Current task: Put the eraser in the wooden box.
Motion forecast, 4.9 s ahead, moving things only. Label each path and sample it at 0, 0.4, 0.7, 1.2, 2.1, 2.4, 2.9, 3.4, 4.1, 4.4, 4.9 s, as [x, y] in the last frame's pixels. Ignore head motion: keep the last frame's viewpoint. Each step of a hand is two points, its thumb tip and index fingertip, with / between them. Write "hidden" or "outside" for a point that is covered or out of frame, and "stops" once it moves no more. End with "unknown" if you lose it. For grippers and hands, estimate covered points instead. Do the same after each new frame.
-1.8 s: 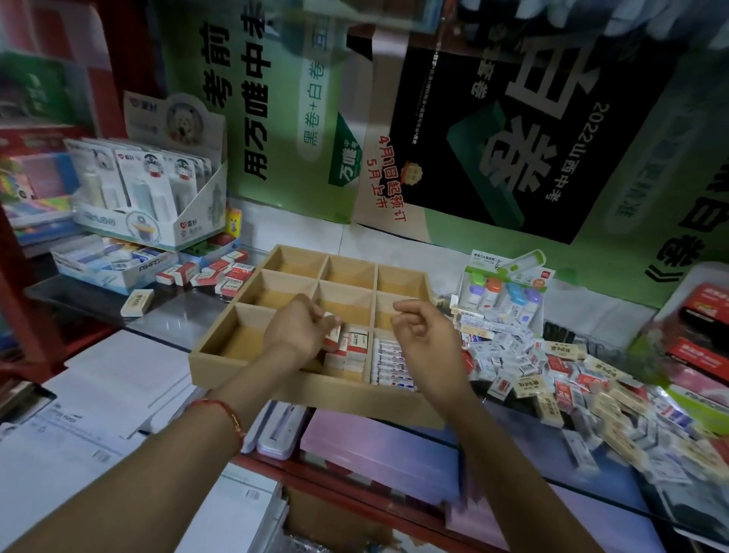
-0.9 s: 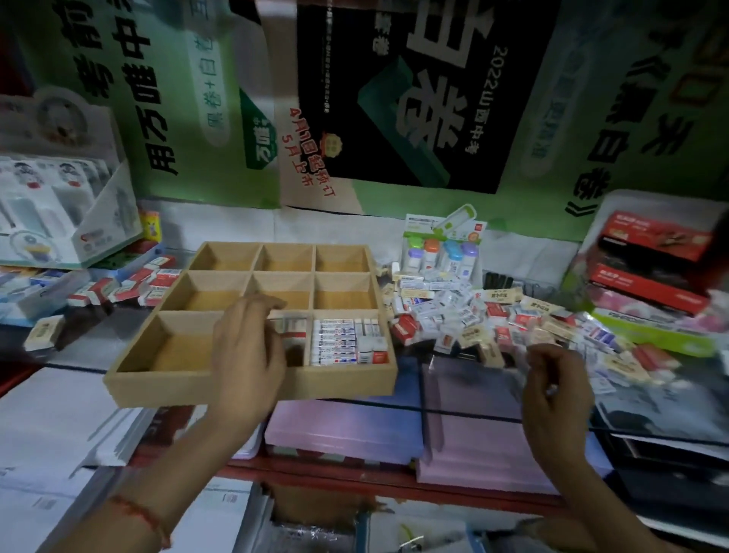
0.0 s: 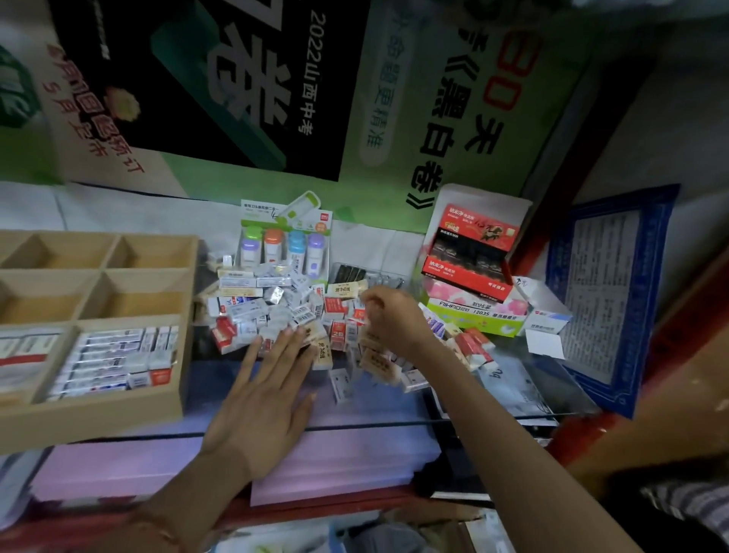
beige eraser: [312, 332] [312, 332] [312, 332] [312, 332] [312, 332] [312, 332] [309, 341] [327, 342] [50, 339] [4, 349] outside
beige eraser: [322, 355] [322, 355] [322, 355] [322, 355] [322, 355] [322, 355] [304, 362] [286, 370] outside outside outside
left hand: [314, 382]/[303, 348] [311, 381]/[300, 360] [310, 378]/[303, 363] [313, 386]/[312, 337] [309, 396]/[294, 391] [306, 412]/[297, 364] [261, 361]/[271, 356] [263, 376]/[269, 342] outside outside outside
right hand: [377, 300]/[363, 302] [380, 283]/[360, 260] [350, 291]/[342, 283] [324, 283]/[315, 280] [327, 362]/[324, 339] [314, 364]/[304, 312] [308, 355]/[303, 338] [320, 369]/[308, 313] [3, 390]/[28, 312] outside outside

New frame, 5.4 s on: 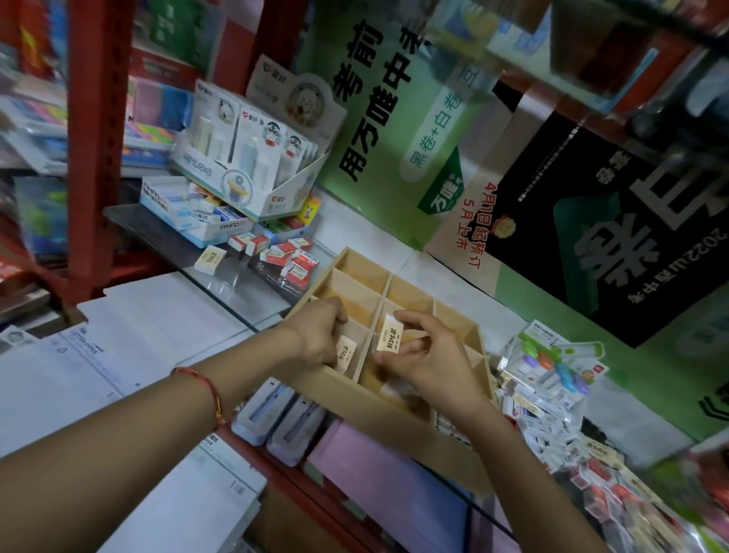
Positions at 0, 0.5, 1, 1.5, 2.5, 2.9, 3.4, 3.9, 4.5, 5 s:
beige eraser: [391, 335] [350, 348] [351, 344] [351, 344] [351, 344] [351, 344] hidden hidden hidden hidden
beige eraser: hidden hidden hidden hidden outside [577, 485] [361, 326] [353, 343] hidden hidden
beige eraser: hidden hidden hidden hidden hidden outside [543, 423] [378, 318] [351, 342] [351, 346]
left hand: [339, 364]/[347, 322] [331, 322]/[336, 330] [339, 314]/[350, 297] [606, 549]/[566, 535] outside [575, 489]/[584, 502] [356, 327]/[356, 340] [348, 327]/[343, 346] [334, 311]/[329, 312] [332, 350]/[335, 340]
right hand: [371, 352]/[387, 311] [334, 358]/[354, 334] [447, 360]/[456, 342] outside outside/[645, 552] outside [562, 420]/[549, 415] [394, 310]/[395, 305] [377, 304]/[371, 299] [340, 342]/[336, 330]

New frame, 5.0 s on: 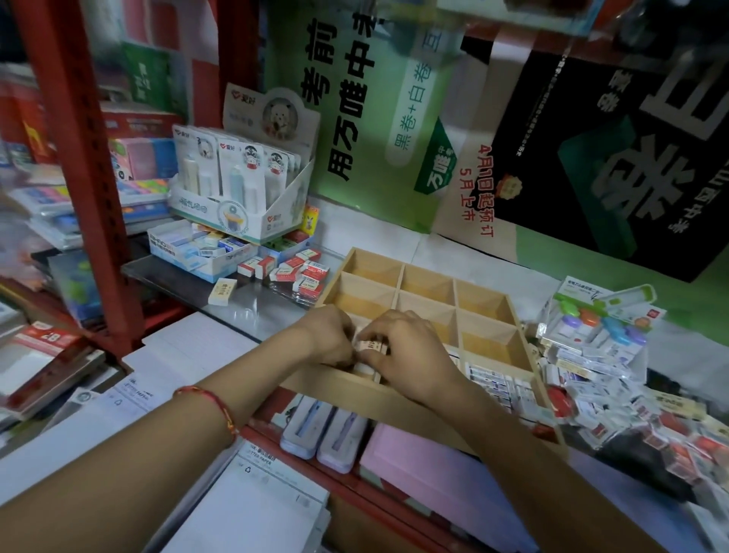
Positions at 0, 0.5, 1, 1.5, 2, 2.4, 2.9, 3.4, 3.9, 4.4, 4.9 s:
beige eraser: [222, 292] [222, 292] [222, 292] [222, 292] [309, 299] [348, 342] [352, 341] stops
beige eraser: hidden hidden hidden hidden hidden hidden hidden hidden [670, 391] [571, 353] [338, 328]
beige eraser: hidden hidden hidden hidden hidden hidden hidden hidden hidden [606, 367] [446, 331]
left hand: [351, 355]/[354, 343] [348, 350]/[341, 353] [344, 354]/[349, 327] [231, 303]/[195, 288] [315, 296]/[305, 297] [353, 357]/[342, 353] [431, 342]/[437, 321] [599, 437]/[606, 430] [611, 458]/[600, 426] [586, 358]/[594, 353] [335, 327]/[337, 328]
right hand: [355, 344]/[350, 334] [357, 348]/[354, 334] [366, 356]/[353, 327] [368, 306]/[349, 300] [408, 304]/[397, 290] [404, 304]/[396, 294] [539, 362]/[520, 351] [704, 410]/[696, 380] [672, 390]/[674, 380] [598, 351]/[591, 335] [445, 318]/[450, 314]

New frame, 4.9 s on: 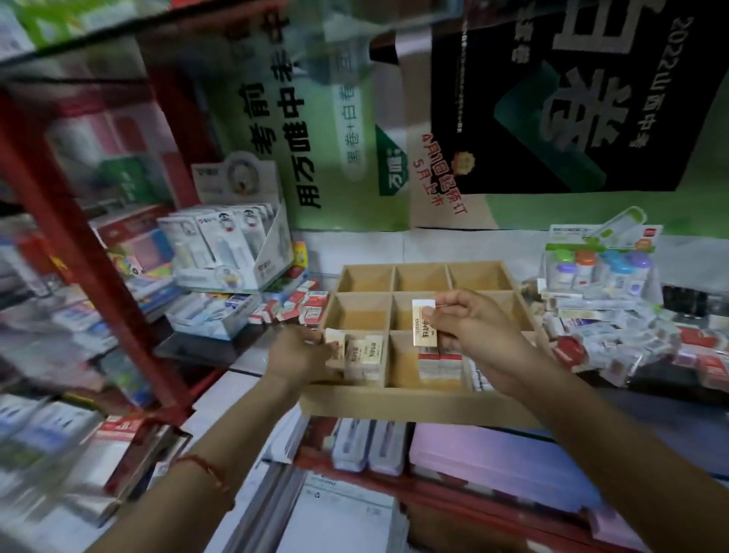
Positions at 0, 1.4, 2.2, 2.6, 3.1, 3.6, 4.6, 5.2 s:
beige eraser: [424, 323] [350, 354] stops
beige eraser: hidden hidden hidden hidden hidden hidden [308, 338] [338, 353]
beige eraser: hidden hidden hidden hidden hidden hidden [454, 345] [380, 320]
left hand: [334, 348]/[333, 349] [333, 365]/[334, 362] [591, 389]/[589, 378] outside/[648, 463] outside/[699, 408] outside/[698, 410] [305, 331]/[299, 330] [330, 331]/[316, 326]
right hand: [421, 311]/[425, 305] [344, 309]/[335, 317] outside outside outside outside [446, 353]/[449, 342] [381, 327]/[377, 317]

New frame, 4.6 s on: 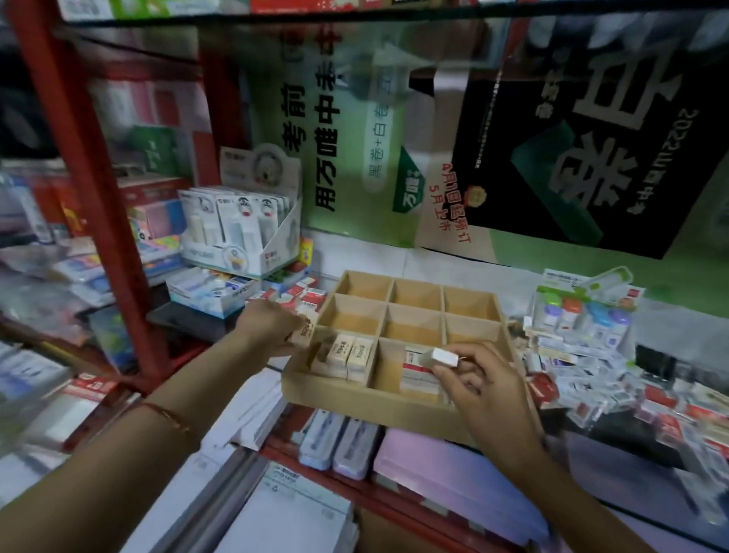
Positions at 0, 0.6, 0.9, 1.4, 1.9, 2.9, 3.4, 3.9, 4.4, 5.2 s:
beige eraser: [303, 328] [327, 350] [322, 355] hidden hidden hidden hidden hidden hidden hidden
beige eraser: [440, 358] [376, 323] [339, 321] [314, 357] [342, 351] hidden hidden hidden hidden hidden
beige eraser: hidden hidden hidden hidden hidden hidden hidden outside [711, 396] [495, 348]
left hand: [302, 322]/[296, 320] [324, 327]/[311, 320] [309, 344]/[317, 352] [306, 358]/[310, 362] [318, 351]/[333, 324] [295, 344]/[307, 335] [319, 329]/[319, 296] [499, 392]/[535, 386] [527, 389]/[566, 390] [467, 326]/[486, 351]
right hand: [431, 364]/[436, 354] [375, 330]/[374, 319] [337, 326]/[332, 318] [312, 353]/[311, 353] [332, 367]/[336, 337] [333, 339]/[327, 317] [342, 330]/[338, 301] [711, 424]/[688, 410] outside/[716, 379] [491, 359]/[489, 336]

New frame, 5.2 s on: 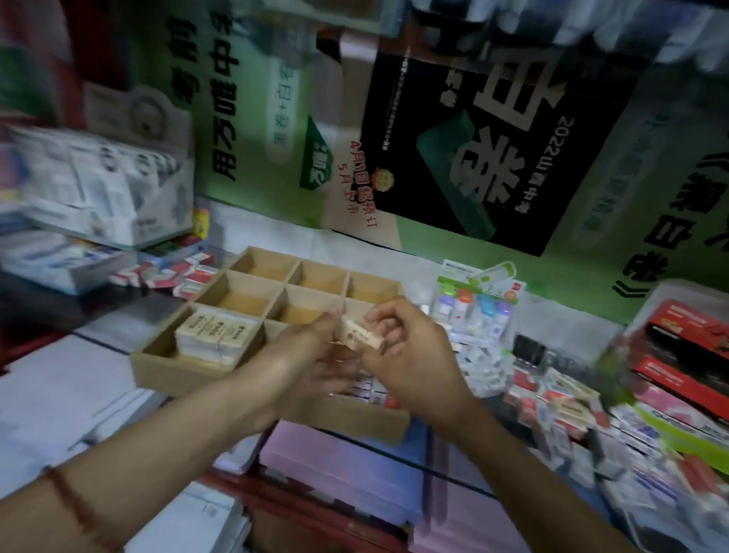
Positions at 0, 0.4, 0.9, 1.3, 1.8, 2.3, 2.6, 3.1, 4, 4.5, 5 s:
beige eraser: [362, 335] [147, 341] [159, 308] [164, 314] [173, 318] [182, 328] [191, 324] stops
right hand: [362, 347]/[361, 323] [135, 358]/[142, 320] [146, 316]/[162, 286] [152, 319]/[168, 293] [157, 325]/[175, 297] [159, 337]/[170, 308] [201, 330]/[194, 319] [213, 344]/[205, 317] [207, 346]/[212, 307] [221, 333]/[219, 305] [387, 369]/[375, 341]

